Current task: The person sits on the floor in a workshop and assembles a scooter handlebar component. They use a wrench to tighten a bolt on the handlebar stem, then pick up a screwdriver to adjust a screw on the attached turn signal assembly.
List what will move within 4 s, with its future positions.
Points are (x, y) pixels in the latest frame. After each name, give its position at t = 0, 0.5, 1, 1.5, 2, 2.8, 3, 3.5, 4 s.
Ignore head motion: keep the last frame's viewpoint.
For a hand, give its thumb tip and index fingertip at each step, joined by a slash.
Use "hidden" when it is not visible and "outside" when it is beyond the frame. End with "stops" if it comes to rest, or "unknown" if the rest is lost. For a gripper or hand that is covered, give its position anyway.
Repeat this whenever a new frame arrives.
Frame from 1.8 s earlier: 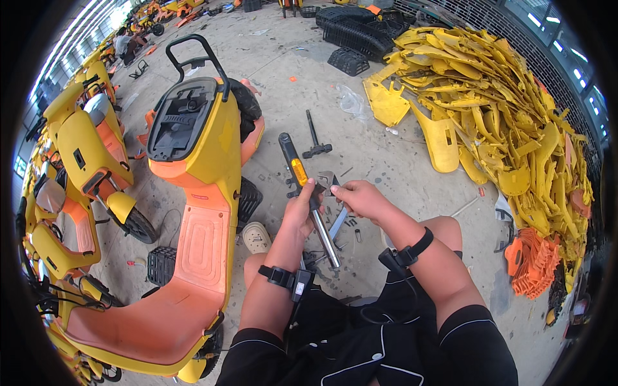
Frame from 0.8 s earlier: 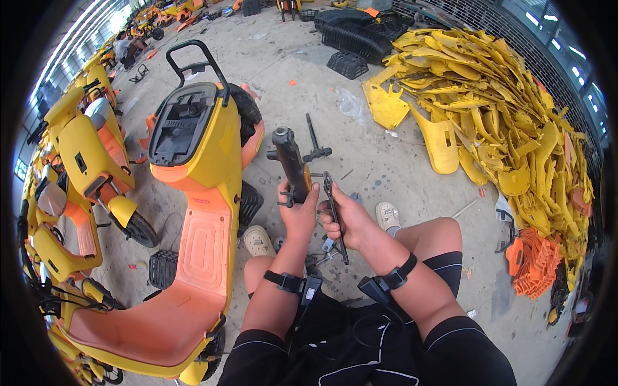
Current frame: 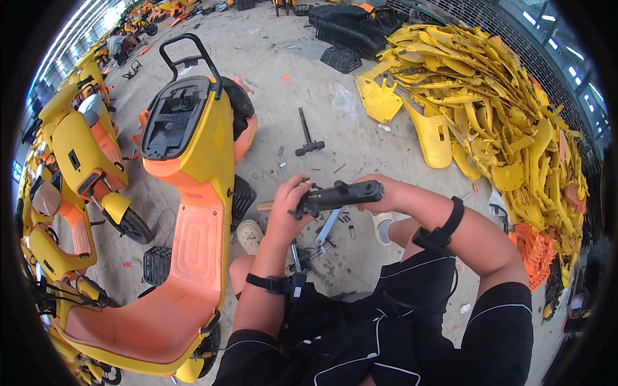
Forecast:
black fork strut with orange reflector: (317, 200) (310, 191) (299, 181) (321, 194) (314, 189) (309, 189) (311, 185) (312, 190) (312, 198)
black-handled adjustable wrench: (356, 199) (374, 193) (345, 196) (348, 202) (352, 206) (344, 203) (339, 202) (342, 202) (336, 217)
left hand: (315, 208)/(310, 184) (322, 208)/(312, 188) (314, 191)/(304, 183) (322, 202)/(310, 177) (325, 204)/(313, 185) (322, 196)/(309, 184) (325, 196)/(308, 184) (323, 199)/(306, 183) (324, 207)/(313, 196)
right hand: (352, 202)/(349, 204) (360, 207)/(363, 201) (341, 207)/(348, 186) (345, 206)/(343, 205) (353, 215)/(349, 199) (339, 212)/(341, 184) (339, 213)/(341, 186) (337, 206)/(341, 203) (338, 226)/(335, 208)

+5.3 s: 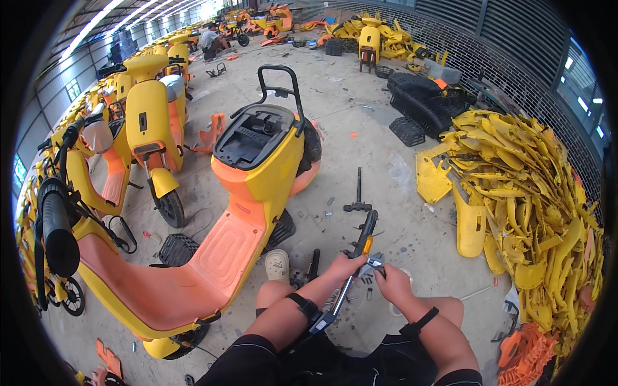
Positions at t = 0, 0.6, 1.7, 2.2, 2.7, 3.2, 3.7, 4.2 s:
black fork strut with orange reflector: (353, 262) (352, 248) (328, 243) (325, 242) (334, 235) (333, 233) (333, 229) (337, 229)
black-handled adjustable wrench: (383, 273) (385, 294) (360, 281) (372, 277) (378, 270) (371, 250) (385, 254) (367, 248)
left hand: (368, 258)/(364, 264) (362, 250)/(356, 250) (336, 246)/(332, 247) (333, 242)/(328, 243) (341, 240)/(337, 239) (341, 240)/(337, 232) (342, 237)/(337, 231) (346, 241)/(338, 234)
right hand: (379, 274)/(382, 271) (378, 266)/(376, 268) (356, 257)/(353, 262) (365, 257)/(361, 257) (363, 256)/(361, 256) (365, 248)/(371, 249) (368, 248)/(368, 239) (362, 251)/(363, 242)

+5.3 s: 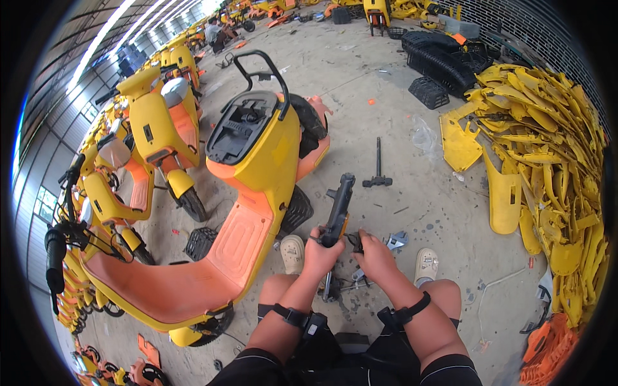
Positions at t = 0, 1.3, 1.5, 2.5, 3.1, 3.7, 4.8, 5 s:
black fork strut with orange reflector: (332, 232) (336, 229) (332, 230) (347, 245) (337, 238) (343, 242) (342, 239) (339, 235)
black-handled adjustable wrench: (359, 244) (380, 248) (366, 243) (373, 251) (370, 250) (365, 251) (380, 257) (365, 250)
left hand: (343, 241)/(330, 234) (349, 238)/(338, 228) (347, 237)/(338, 228) (354, 255)/(346, 238) (352, 248)/(344, 240) (353, 253)/(344, 239) (353, 250)/(346, 239) (349, 246)/(343, 238)
right hand: (355, 257)/(364, 234) (364, 249)/(366, 240) (359, 246)/(362, 241) (370, 257)/(372, 246) (361, 254)/(364, 242) (357, 260)/(367, 237) (365, 263)/(365, 244) (364, 258)/(364, 243)

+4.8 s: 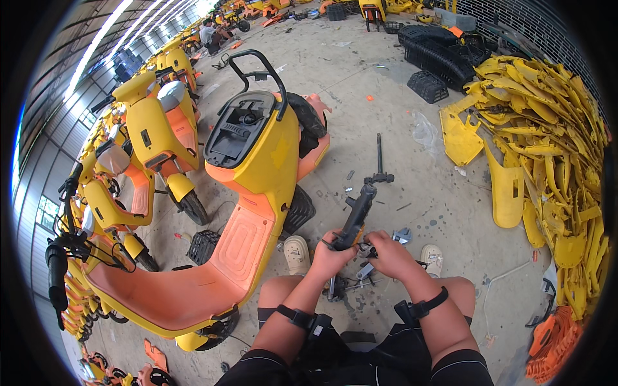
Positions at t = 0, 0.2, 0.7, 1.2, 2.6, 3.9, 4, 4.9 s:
black fork strut with orange reflector: (346, 237) (342, 233) (341, 235) (340, 233) (338, 236) (334, 232) (333, 232) (328, 231)
black-handled adjustable wrench: (384, 255) (369, 248) (371, 243) (367, 248) (368, 253) (369, 244) stops
left hand: (357, 248)/(350, 237) (353, 244)/(346, 236) (353, 243)/(344, 233) (353, 241)/(346, 237) (349, 245)/(345, 240) (346, 240)/(343, 237) (345, 239)/(342, 237) (339, 239)/(337, 237)
right hand: (370, 260)/(369, 241) (368, 256)/(368, 241) (362, 248)/(365, 238) (361, 260)/(365, 234) (365, 261)/(361, 244) (360, 246)/(364, 236) stops

